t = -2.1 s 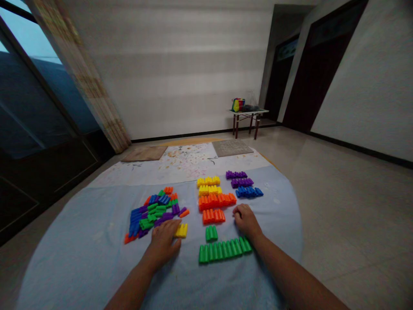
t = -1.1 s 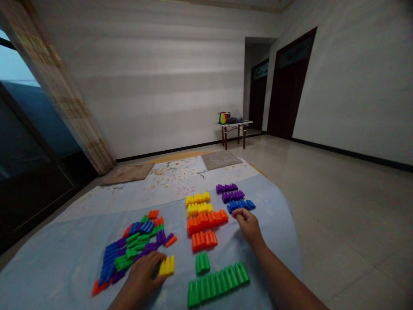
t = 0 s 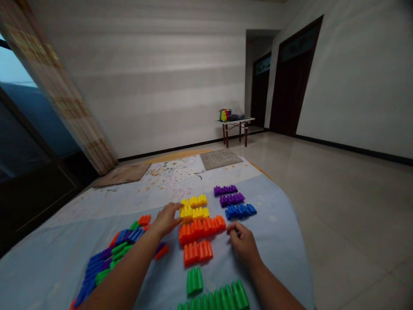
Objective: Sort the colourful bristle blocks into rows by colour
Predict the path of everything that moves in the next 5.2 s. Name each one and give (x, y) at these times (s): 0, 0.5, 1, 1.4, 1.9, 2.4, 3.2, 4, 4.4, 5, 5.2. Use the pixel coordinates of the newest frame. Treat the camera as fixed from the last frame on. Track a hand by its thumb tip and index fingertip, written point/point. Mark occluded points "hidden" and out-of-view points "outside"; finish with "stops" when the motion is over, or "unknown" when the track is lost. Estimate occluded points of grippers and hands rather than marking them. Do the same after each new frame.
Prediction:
left hand: (180, 218)/(183, 207) (182, 218)/(184, 202) (165, 219)/(166, 215) (193, 201)/(183, 202) (193, 202)/(185, 199) (186, 210)/(177, 203) (182, 219)/(183, 206) (194, 216)/(198, 205) (187, 206)/(185, 199) (146, 293)/(150, 278) (133, 307)/(131, 288)

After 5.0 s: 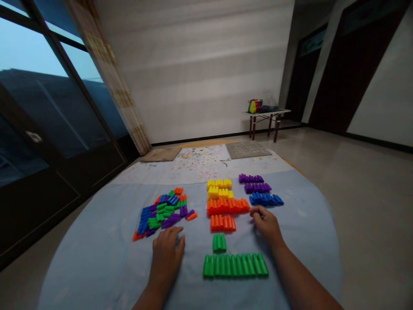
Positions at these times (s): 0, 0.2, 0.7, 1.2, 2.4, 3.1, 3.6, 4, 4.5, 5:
small green ridged block: hidden hidden hidden hidden (181, 228) (187, 227) (260, 240) (262, 242) (279, 258) (276, 259)
left hand: (182, 237)/(184, 230) (172, 244)/(170, 232) (161, 219)/(156, 213) (175, 231)/(174, 222) (146, 231)/(157, 226) (147, 232)/(158, 230) (157, 231)/(167, 229) (157, 232)/(165, 231) (158, 230)/(165, 230) (163, 227)/(170, 227)
right hand: (255, 214)/(251, 215) (255, 215)/(250, 214) (255, 216)/(250, 215) (255, 215)/(250, 215) (229, 220)/(225, 218) (188, 231)/(186, 225) (261, 245)/(258, 238) (266, 249)/(259, 242) (288, 272)/(269, 251) (280, 253)/(274, 244)

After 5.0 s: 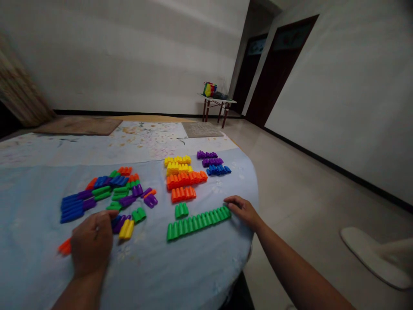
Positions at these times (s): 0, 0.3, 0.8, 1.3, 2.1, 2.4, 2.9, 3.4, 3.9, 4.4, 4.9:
green two-ridge block: (139, 215) (139, 215) (139, 215) (139, 215) (139, 215) (139, 215) (139, 215) (136, 220) (194, 195) (179, 228) (176, 230)
long row of green blocks: (196, 224) (196, 224) (196, 224) (197, 224) (191, 234) (171, 247) stops
left hand: (105, 216)/(115, 214) (105, 216)/(115, 214) (107, 214)/(117, 212) (167, 229)/(166, 216) (175, 234)/(175, 222) (153, 219)/(153, 219) (101, 206)/(111, 205) (61, 216)/(72, 209) (64, 214)/(74, 207) (70, 213)/(77, 207) (66, 215)/(76, 207)
right hand: (228, 206)/(224, 202) (227, 204)/(223, 203) (227, 204)/(223, 204) (222, 230)/(216, 207) (208, 216)/(204, 205) (186, 216)/(186, 209) (180, 216)/(180, 210) (137, 226)/(127, 222) (195, 201)/(189, 196) (179, 237)/(173, 230) (184, 230)/(180, 220)

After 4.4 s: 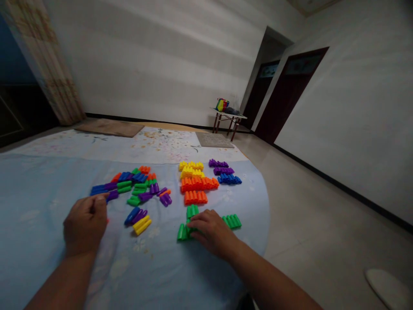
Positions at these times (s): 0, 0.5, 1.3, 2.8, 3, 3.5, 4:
long row of green blocks: (226, 224) (226, 224) (211, 228) (184, 236) (184, 236) (184, 236) hidden
heap of mixed-colour blocks: (134, 188) (134, 188) (134, 188) (129, 193) (126, 193) (127, 214) (129, 218)
left hand: (103, 198)/(107, 194) (100, 199)/(107, 194) (101, 199)/(108, 195) (80, 207)/(89, 199) (81, 209)/(89, 201) (75, 209)/(88, 201) (63, 213)/(84, 204)
right hand: (191, 237)/(186, 229) (197, 230)/(194, 219) (238, 230)/(228, 216) (119, 181)/(129, 171) (108, 182)/(125, 174) (108, 226)/(106, 208) (112, 189)/(114, 182)

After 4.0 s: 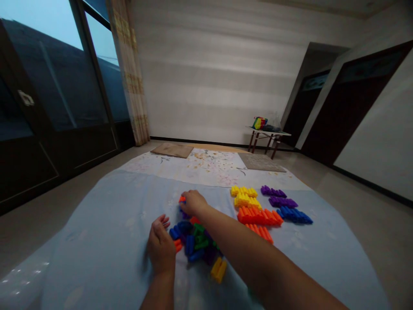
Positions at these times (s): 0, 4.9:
heap of mixed-colour blocks: (196, 239) (208, 230)
orange two-ridge block: (177, 245) (199, 240)
left hand: (157, 224)/(165, 217) (211, 231)/(204, 218)
right hand: (182, 205)/(182, 198) (294, 220)/(289, 212)

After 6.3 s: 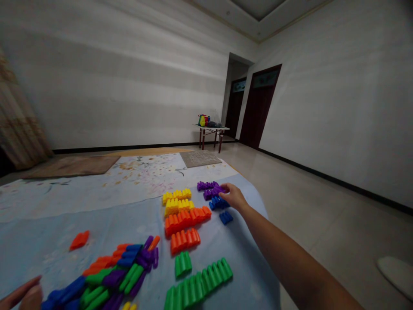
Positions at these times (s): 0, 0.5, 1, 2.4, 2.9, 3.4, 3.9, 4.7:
heap of mixed-colour blocks: (113, 277) (113, 277) (113, 277) (108, 295) (98, 301) (98, 304) (106, 294) (107, 293)
small purple ridged block: (220, 190) (211, 190) (208, 193) (204, 199) stops
green two-ridge block: hidden hidden hidden (97, 274) (74, 274) (77, 274) hidden hidden
green two-ridge block: hidden hidden hidden hidden (106, 273) (105, 270) (124, 251) (133, 273)
right hand: (221, 194)/(219, 188) (211, 193)/(213, 189) (204, 193)/(207, 190) (125, 263)/(118, 256) (133, 254)/(126, 250) (115, 275)/(108, 272) (128, 257)/(127, 266) (140, 241)/(140, 233)

